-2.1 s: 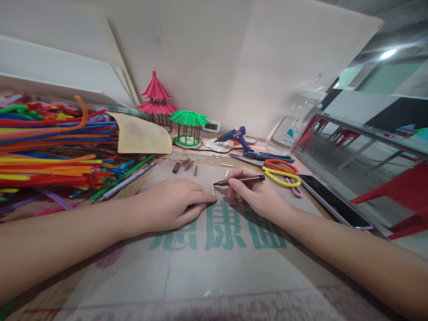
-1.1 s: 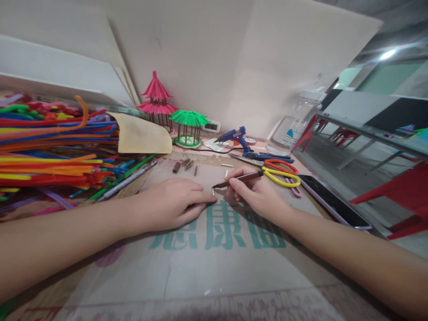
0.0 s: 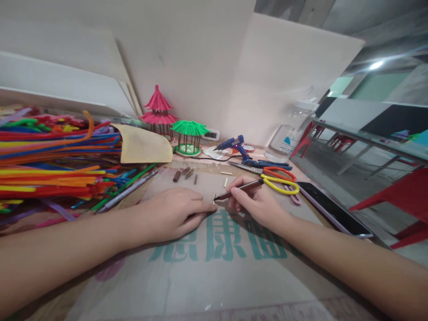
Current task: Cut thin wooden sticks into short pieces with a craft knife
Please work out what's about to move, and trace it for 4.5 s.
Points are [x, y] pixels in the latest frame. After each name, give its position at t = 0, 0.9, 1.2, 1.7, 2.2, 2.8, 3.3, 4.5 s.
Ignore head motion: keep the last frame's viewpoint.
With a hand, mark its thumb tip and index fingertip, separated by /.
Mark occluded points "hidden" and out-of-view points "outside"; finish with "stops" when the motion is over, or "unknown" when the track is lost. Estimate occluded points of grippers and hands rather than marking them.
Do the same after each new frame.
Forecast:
right hand: [227, 190]/[230, 194] [224, 192]/[219, 192] [224, 195]/[221, 193] [227, 190]/[228, 196] [228, 191]/[231, 192] [229, 192]/[228, 196] [228, 193]/[228, 197] [229, 188]/[228, 192]

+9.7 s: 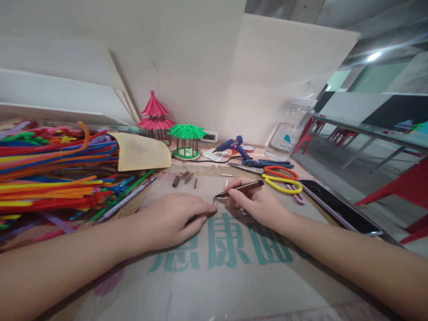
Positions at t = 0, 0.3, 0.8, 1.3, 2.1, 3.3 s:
left hand: [205, 218]/[217, 215] [204, 218]/[217, 215] [205, 218]/[218, 216] [205, 218]/[217, 215] [204, 209]/[213, 200] [204, 212]/[218, 198]

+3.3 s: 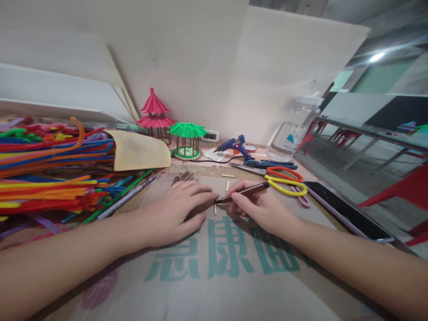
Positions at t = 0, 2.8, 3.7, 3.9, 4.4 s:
brown marker pen: [242, 193] hidden [252, 195] [253, 198] [245, 197]

